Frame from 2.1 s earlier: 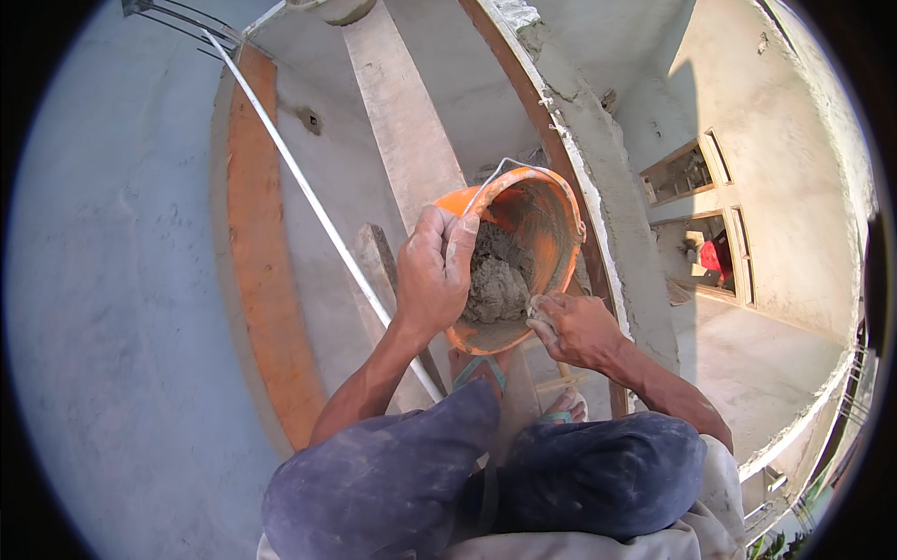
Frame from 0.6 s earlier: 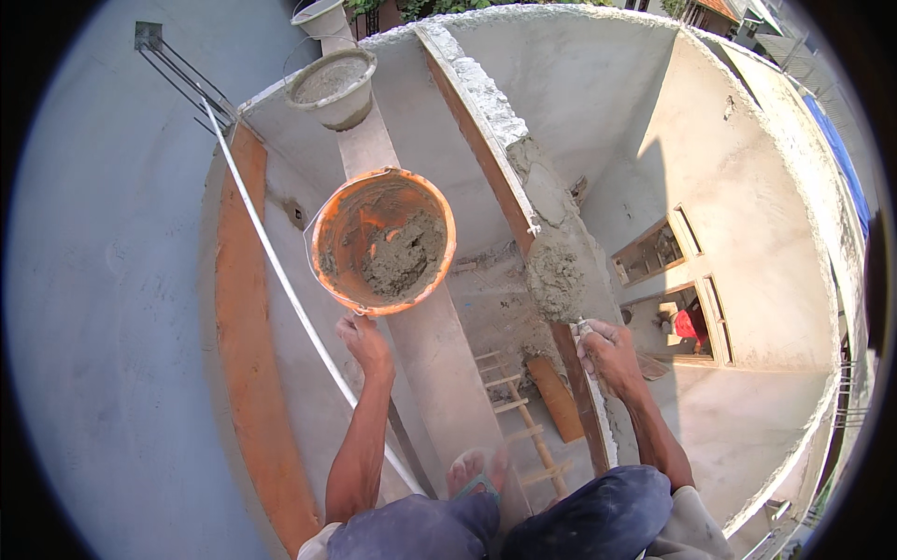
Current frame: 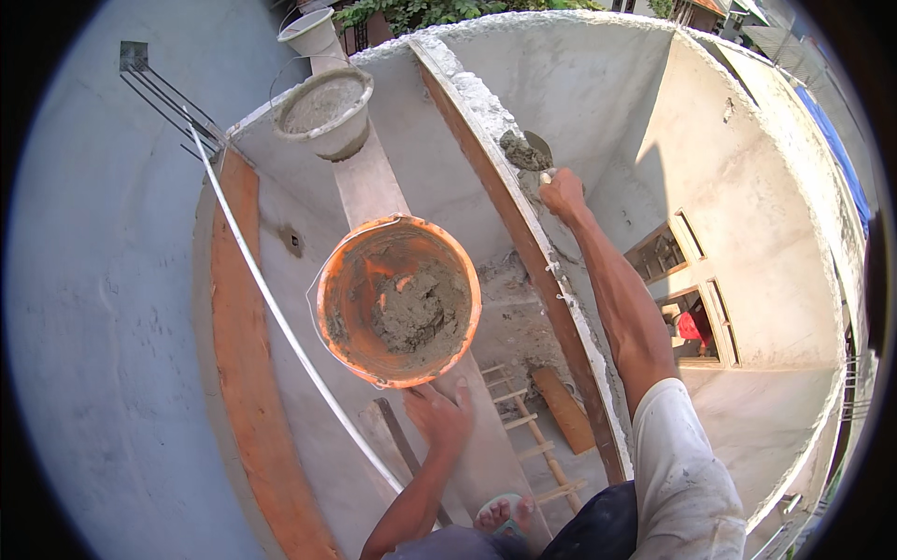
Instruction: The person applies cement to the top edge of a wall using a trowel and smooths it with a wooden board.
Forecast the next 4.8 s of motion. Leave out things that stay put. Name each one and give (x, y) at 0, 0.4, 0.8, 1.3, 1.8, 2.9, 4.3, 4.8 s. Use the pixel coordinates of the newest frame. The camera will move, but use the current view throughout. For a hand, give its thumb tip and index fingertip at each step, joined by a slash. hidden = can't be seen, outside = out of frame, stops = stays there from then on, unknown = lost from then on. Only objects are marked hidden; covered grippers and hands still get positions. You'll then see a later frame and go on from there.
trowel with wooden handle: (534, 161) (565, 195) (536, 180) (545, 183) (528, 176) (424, 310) (470, 331) (470, 331)
white wooden smoothing board: hidden hidden hidden hidden hidden hidden (618, 555) (626, 478)
left hand: (460, 385)/(411, 371) (460, 384)/(411, 376) (461, 392)/(413, 380) (466, 402)/(431, 385) (460, 397)/(425, 383) (459, 376)/(406, 358) (452, 401)/(395, 369) (461, 402)/(408, 383)
right hand: (547, 183)/(546, 180) (573, 203)/(571, 212) (551, 189)/(556, 198) (579, 194)/(578, 181) (546, 199)/(551, 195) (479, 316)/(467, 301) outside (636, 502)/(646, 488)

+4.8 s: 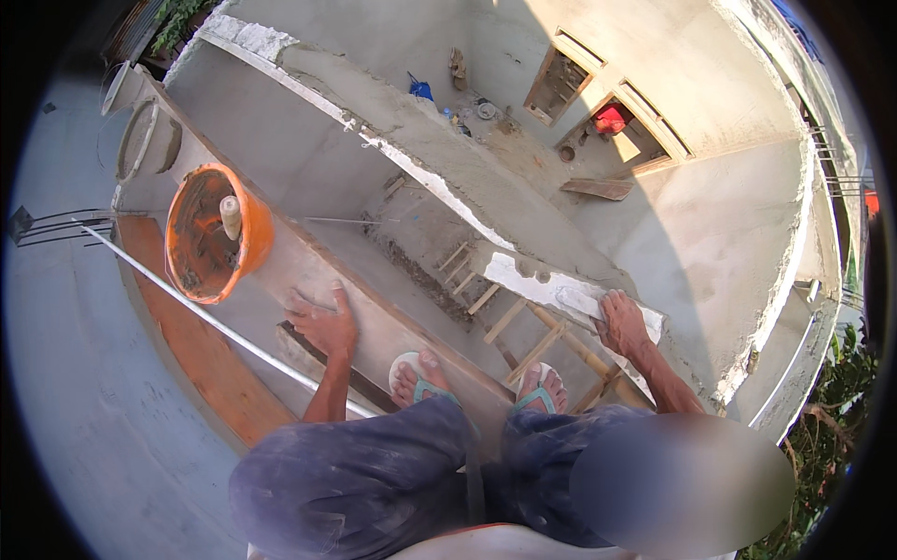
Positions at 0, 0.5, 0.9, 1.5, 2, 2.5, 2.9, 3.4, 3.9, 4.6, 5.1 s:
white wooden smoothing board: (572, 297) (442, 177) (374, 124) (495, 197) (645, 324) (645, 325) (576, 266) (588, 278) (613, 292) (599, 282) (496, 232)
right hand: (599, 321)/(602, 301) (484, 204)/(491, 181) (404, 137)/(413, 120) (533, 239)/(549, 223) (653, 371)/(669, 357) (643, 356)/(658, 345) (584, 295)/(602, 278) (595, 313)/(612, 297) (619, 329)/(636, 315) (600, 313)/(618, 299) (511, 259)/(523, 238)

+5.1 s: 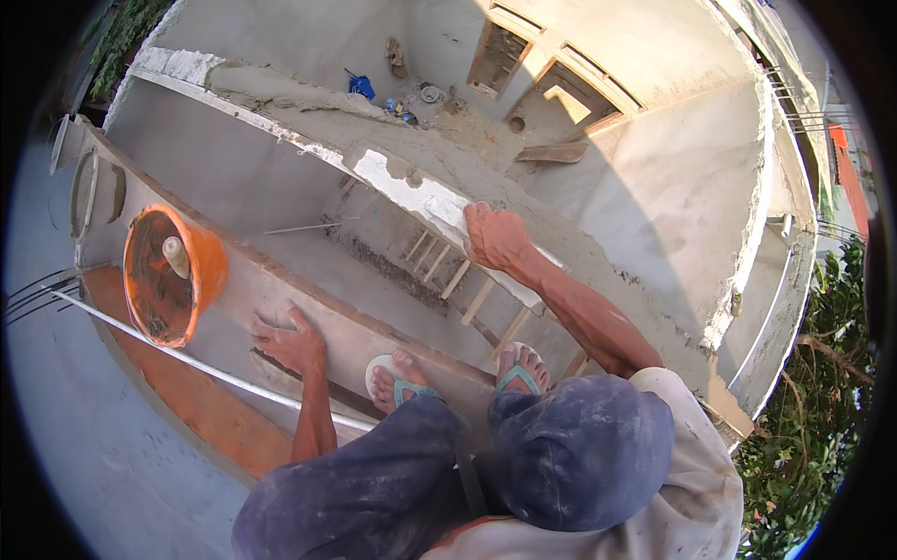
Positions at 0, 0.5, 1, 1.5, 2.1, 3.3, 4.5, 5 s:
orange bucket: (171, 274) (171, 274) (171, 274) (171, 274) (171, 274) (170, 267) outside outside
white wooden smoothing board: (446, 217) (574, 255) (613, 271) (410, 180) (408, 174) (375, 162) stops
left hand: (289, 305)/(251, 317) (288, 307)/(252, 316) (301, 304)/(256, 307) (294, 263)/(291, 259) (295, 258)/(292, 257) (180, 317)/(194, 308) outside outside
right hand: (468, 240)/(477, 217) (589, 292)/(604, 273) (624, 334)/(641, 316) (452, 206)/(454, 174) (462, 214)/(447, 173) (197, 265)/(187, 252) (779, 471)/(784, 471) unknown

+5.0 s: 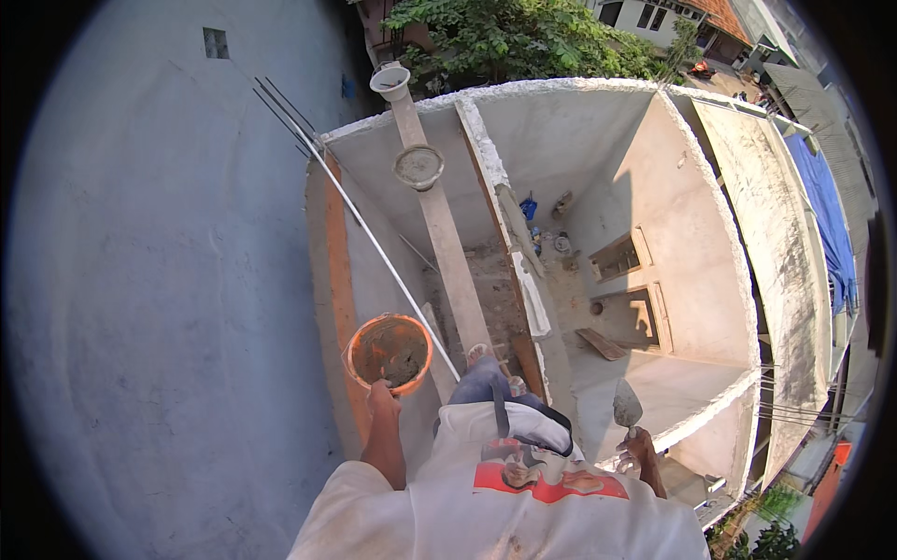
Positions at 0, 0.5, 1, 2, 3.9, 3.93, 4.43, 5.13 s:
orange bucket: (390, 354) (397, 375) (379, 372) (380, 353) (332, 229) (330, 221) (342, 151) (379, 126)
trowel with wooden handle: (628, 413) (600, 387) (591, 374) (620, 395) (550, 226) (547, 223) (547, 204) (518, 252)
left hand: (386, 382)/(383, 381) (391, 392)/(389, 391) (375, 393)/(373, 392) (377, 376)/(370, 374) (325, 252)/(324, 254) (325, 245)/(323, 247) (329, 171)/(327, 175) (360, 131)/(359, 137)
right hand: (622, 439)/(626, 439) (599, 412)/(604, 413) (591, 396)/(599, 398) (617, 417)/(622, 421) (551, 251)/(557, 255) (549, 246)/(556, 250) (545, 218)/(550, 230) (517, 264)/(524, 273)

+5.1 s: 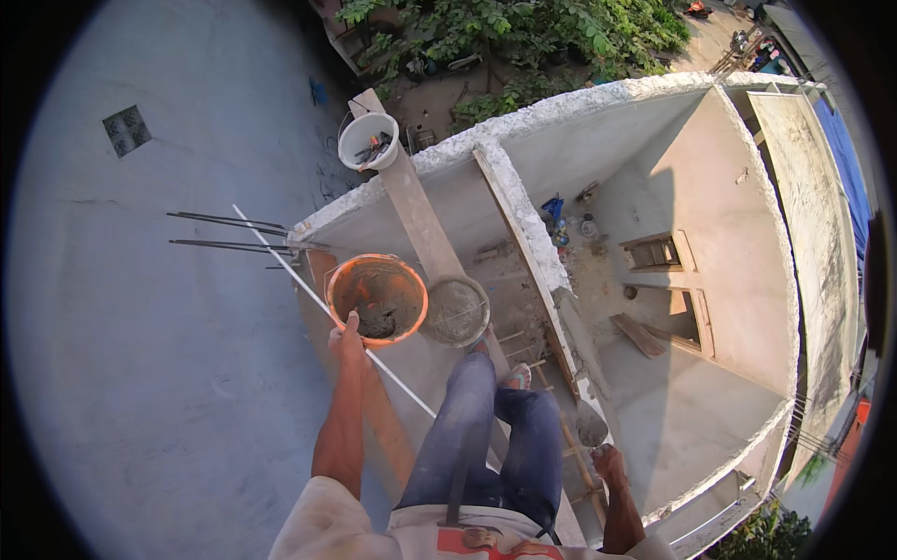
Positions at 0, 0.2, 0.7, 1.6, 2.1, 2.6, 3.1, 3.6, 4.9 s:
orange bucket: (378, 300) (396, 265) (440, 237) (450, 248) (454, 252) (448, 243) (451, 242) (458, 244) (502, 254)
trowel with wooden handle: (593, 428) (583, 390) (526, 266) (448, 245) (456, 245) (440, 252) (485, 246) (562, 293) (512, 230)
left hand: (350, 313)/(352, 318) (369, 278)/(368, 287) (409, 229)/(403, 234) (433, 215)/(421, 221) (441, 222)/(428, 229) (410, 211)/(407, 225) (396, 212)/(398, 218) (410, 217)/(405, 217) (466, 234)/(463, 237)
right hand: (591, 448)/(598, 450) (587, 405)/(593, 410) (538, 288)/(545, 279) (467, 252)/(467, 246) (477, 247)/(480, 244) (448, 261)/(452, 261) (499, 267)/(499, 263) (562, 317)/(569, 310) (524, 260)/(527, 249)

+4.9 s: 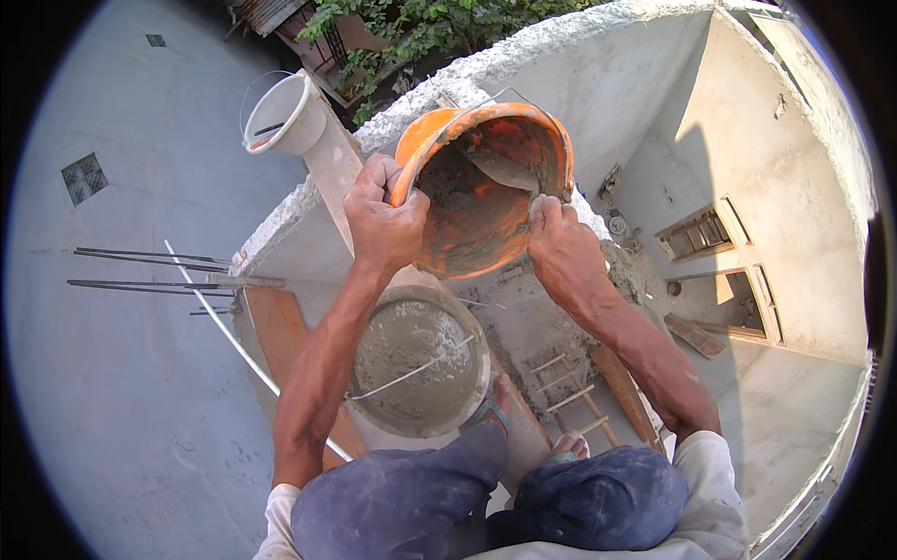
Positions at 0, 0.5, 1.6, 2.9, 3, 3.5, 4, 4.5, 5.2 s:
orange bucket: (481, 189) (472, 181) (504, 188) (568, 249) stops
trowel with wooden handle: (513, 174) (501, 170) (501, 252) (673, 343) (690, 370) (604, 330) (521, 298) (453, 207) (643, 364)
grey bucket full of mortar: (416, 363) (416, 363) (416, 363) (416, 363) (416, 363) (416, 363) (413, 362) (372, 289) (330, 240)
left hand: (408, 188)/(398, 193) (403, 190)/(392, 193) (434, 173)/(415, 188) (416, 225)/(403, 209) (399, 255)/(394, 243) (306, 336)/(318, 326) (328, 374)/(349, 362) (293, 292)/(316, 292) (272, 242)/(294, 245)
right hand: (552, 232)/(553, 206) (539, 230)/(538, 210) (519, 280)/(511, 286) (658, 374)/(656, 379) (670, 396)/(668, 405) (581, 381)/(593, 378) (491, 367)/(503, 352) (434, 267)/(450, 252) (620, 412)/(638, 405)

